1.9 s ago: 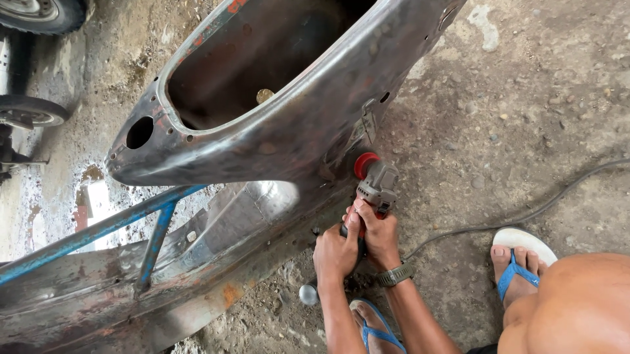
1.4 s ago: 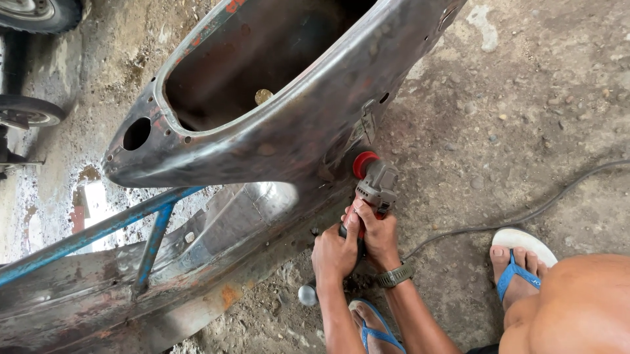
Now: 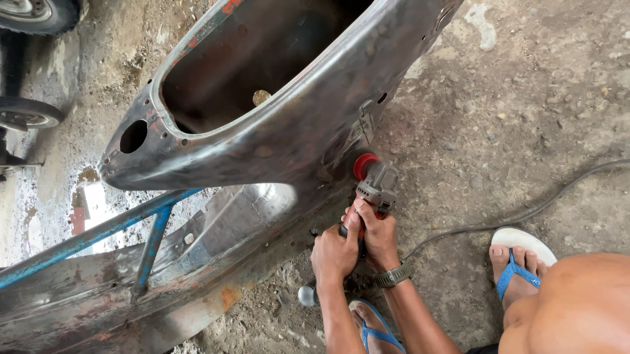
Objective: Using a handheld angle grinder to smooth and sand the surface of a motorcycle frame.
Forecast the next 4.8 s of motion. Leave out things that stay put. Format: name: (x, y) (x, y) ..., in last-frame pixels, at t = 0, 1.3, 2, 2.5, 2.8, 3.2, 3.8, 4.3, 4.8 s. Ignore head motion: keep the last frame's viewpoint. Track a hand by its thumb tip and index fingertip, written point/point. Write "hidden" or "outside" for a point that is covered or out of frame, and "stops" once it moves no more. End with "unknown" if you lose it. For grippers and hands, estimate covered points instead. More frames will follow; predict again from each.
angle grinder with red wire cup brush: (369, 194) (367, 194) (366, 194) (368, 192) (370, 190) (373, 189) (375, 187) (401, 186) (392, 194)
left hand: (357, 218)/(350, 238) (355, 218)/(348, 239) (352, 219)/(344, 241) (357, 216)/(348, 238) (359, 214)/(349, 237) (361, 213)/(351, 237) (362, 211)/(352, 235) (393, 212)/(379, 234) (383, 219)/(370, 241)
right hand: (354, 196)/(354, 203) (355, 197)/(351, 205) (353, 198)/(350, 206) (356, 197)/(354, 204) (358, 195)/(355, 202) (361, 193)/(359, 201) (362, 191)/(361, 200) (393, 192)/(389, 200) (385, 202)/(381, 209)

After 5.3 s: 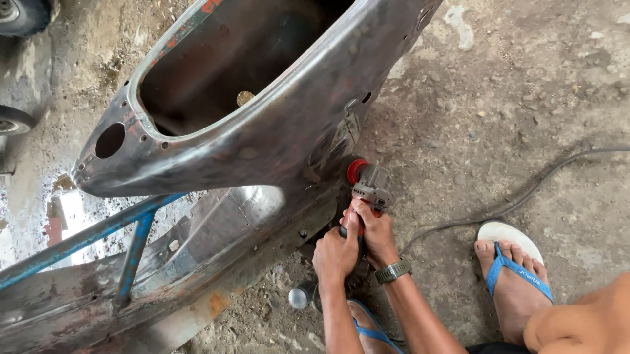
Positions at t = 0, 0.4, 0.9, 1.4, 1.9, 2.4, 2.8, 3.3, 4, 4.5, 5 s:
angle grinder with red wire cup brush: (363, 194) (361, 192) (363, 188) (365, 186) (364, 185) (365, 187) (365, 185) (368, 181) stops
left hand: (356, 218)/(349, 240) (354, 216)/(348, 239) (353, 213)/(347, 236) (357, 211)/(348, 234) (357, 209)/(347, 234) (357, 210)/(346, 235) (357, 209)/(346, 234) (361, 206)/(346, 232) stops
right hand: (353, 198)/(350, 207) (351, 198)/(348, 205) (354, 192)/(350, 200) (356, 191)/(353, 200) (357, 192)/(354, 200) (358, 192)/(353, 201) (358, 191)/(353, 200) (361, 188)/(355, 199) (364, 185)/(357, 197) stops

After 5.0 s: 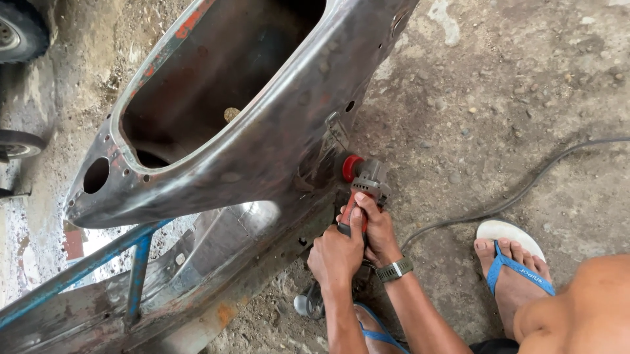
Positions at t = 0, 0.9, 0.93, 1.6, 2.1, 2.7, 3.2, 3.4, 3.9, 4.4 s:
angle grinder with red wire cup brush: (364, 187) (359, 196) (359, 197) (360, 197) (358, 197) (358, 201) (359, 199) (359, 203) (359, 198) (356, 196)
left hand: (360, 214)/(345, 241) (351, 221)/(343, 245) (350, 221)/(342, 245) stops
right hand: (359, 193)/(351, 209) (349, 201)/(346, 210) (349, 202)/(345, 210) (349, 202)/(346, 209) (347, 201)/(345, 208) (345, 207)/(343, 213) (346, 206)/(343, 213) (347, 206)/(346, 214) (346, 202)/(345, 209) (343, 201)/(342, 207)

